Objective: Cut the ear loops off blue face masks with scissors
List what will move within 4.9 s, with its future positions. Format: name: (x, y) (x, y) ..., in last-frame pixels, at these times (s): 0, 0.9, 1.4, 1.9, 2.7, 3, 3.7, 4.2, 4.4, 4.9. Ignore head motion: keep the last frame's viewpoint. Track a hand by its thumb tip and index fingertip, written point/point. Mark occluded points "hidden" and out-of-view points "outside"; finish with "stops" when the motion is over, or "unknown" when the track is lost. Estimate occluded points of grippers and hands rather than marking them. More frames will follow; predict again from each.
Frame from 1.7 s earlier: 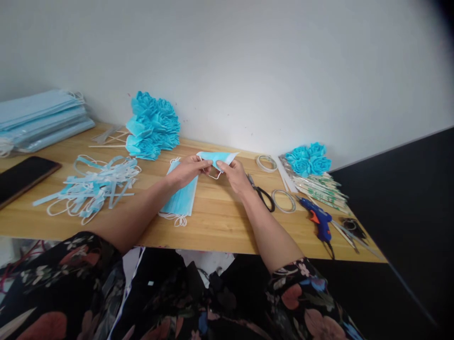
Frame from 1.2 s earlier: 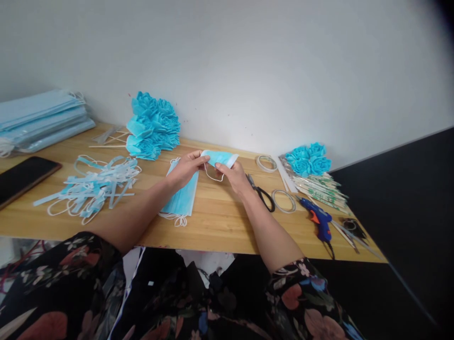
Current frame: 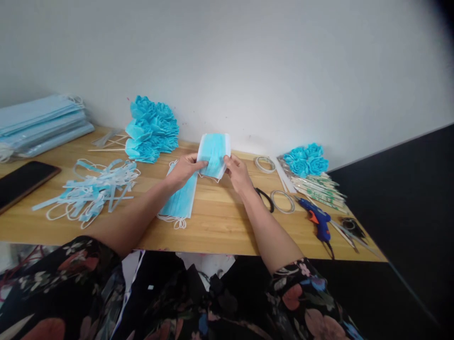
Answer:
blue face mask: (214, 154) (216, 177) (208, 190) (213, 191) (211, 189) (211, 188) (213, 184) (215, 182) (217, 178) (218, 171)
left hand: (211, 163)/(210, 162) (215, 165)/(215, 168) (210, 162)/(205, 165) (210, 165)/(205, 166) (209, 164)/(203, 167) (207, 161)/(201, 167) (206, 160)/(200, 166) (205, 160)/(200, 164) (210, 166)/(203, 169) (214, 170)/(209, 173)
right hand: (223, 156)/(219, 159) (227, 155)/(227, 161) (218, 159)/(214, 167) (221, 158)/(216, 166) (218, 162)/(215, 167) (212, 168)/(213, 169) (217, 162)/(217, 167) (220, 160)/(220, 164) (224, 158)/(224, 161) (234, 150)/(228, 155)

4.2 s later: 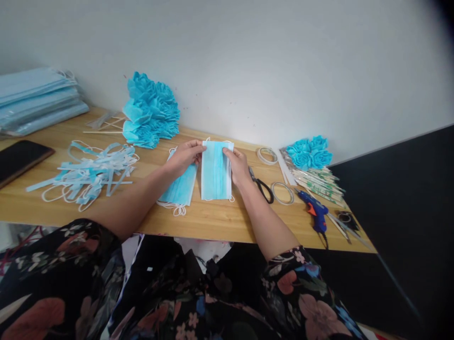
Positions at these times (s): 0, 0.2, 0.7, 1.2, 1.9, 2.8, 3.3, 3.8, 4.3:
blue face mask: (217, 171) (219, 167) (220, 160) (214, 148) stops
left hand: (208, 148)/(202, 152) (213, 154)/(205, 157) (217, 158)/(211, 161) (208, 141)/(206, 149) (213, 146)/(210, 151) (212, 147)/(210, 144) (210, 141)/(202, 151) (207, 137)/(208, 150) (214, 150)/(215, 151)
right hand: (223, 148)/(223, 153) (228, 146)/(227, 149) (238, 138)/(232, 144) (224, 147)/(224, 151) (221, 148)/(221, 146) (221, 149)/(219, 147) (227, 143)/(226, 153) stops

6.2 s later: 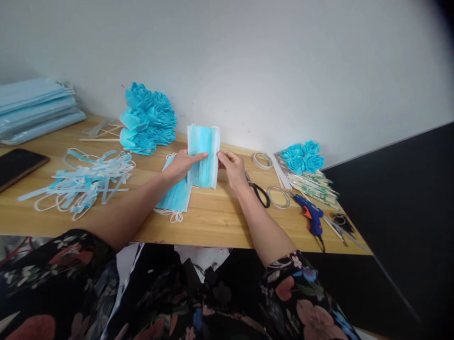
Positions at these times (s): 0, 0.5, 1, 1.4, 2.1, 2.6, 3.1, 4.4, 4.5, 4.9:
blue face mask: (204, 156) (205, 153) (208, 151) (209, 160) (221, 160) (207, 155) (219, 161) (215, 151) stops
left hand: (208, 152)/(208, 153) (205, 148)/(205, 151) (200, 143)/(203, 151) (211, 158)/(212, 158) (212, 155)/(214, 149) (209, 155)/(208, 155) (215, 170)/(214, 168) (207, 149)/(204, 154) (207, 150)/(202, 156) (203, 148)/(199, 154)
right hand: (218, 152)/(217, 158) (218, 152)/(218, 159) (223, 149)/(221, 157) (221, 150)/(220, 160) (228, 147)/(225, 153) (232, 144)/(222, 143) (226, 148)/(224, 153) (218, 155)/(216, 156) stops

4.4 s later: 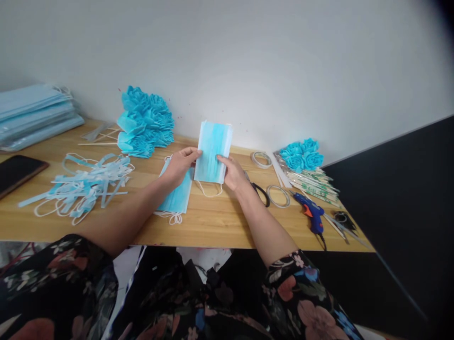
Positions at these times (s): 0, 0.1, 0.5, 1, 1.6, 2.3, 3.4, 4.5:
blue face mask: (213, 152) (212, 153) (211, 153) (210, 152) (205, 159) (205, 162) stops
right hand: (216, 155)/(215, 157) (217, 154)/(214, 156) (218, 154)/(216, 156) (219, 153)/(216, 155) (214, 158)/(213, 154) (215, 157)/(213, 152) (210, 162)/(208, 155) (211, 159)/(211, 156)

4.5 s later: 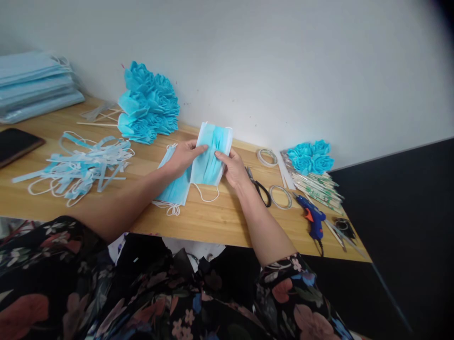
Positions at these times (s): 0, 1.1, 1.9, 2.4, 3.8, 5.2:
blue face mask: (211, 154) (210, 151) (210, 150) (207, 149) (209, 154) (225, 149)
left hand: (210, 146)/(209, 148) (210, 145)/(209, 146) (210, 147)/(209, 148) (212, 150)/(209, 149) (213, 154)/(212, 153) (209, 144)/(202, 157)
right hand: (215, 152)/(215, 148) (216, 151)/(215, 147) (218, 149)/(217, 146) (219, 149)/(216, 143) (229, 144)/(226, 151) (243, 140)/(238, 139)

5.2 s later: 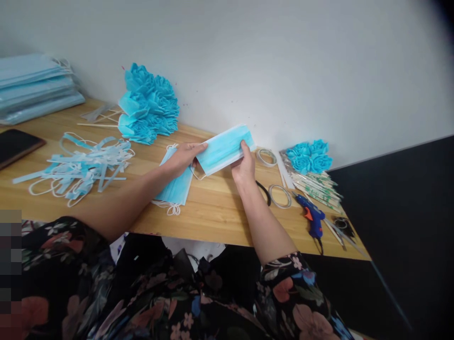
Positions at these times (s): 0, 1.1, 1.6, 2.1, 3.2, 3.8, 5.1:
blue face mask: (224, 149) (232, 148) (225, 142) (214, 148) (211, 147) (219, 148) (220, 150)
left hand: (209, 144)/(202, 157) (213, 150)/(205, 159) (213, 152)/(205, 155) (209, 146)/(206, 153) (210, 147)/(204, 152) (213, 149)/(207, 156) (214, 152)/(206, 156)
right hand: (242, 140)/(237, 139) (218, 148)/(221, 151) (216, 149)/(216, 152) (211, 154)/(213, 157) (214, 151)/(213, 155) (215, 149)/(216, 154) (213, 151)/(216, 159)

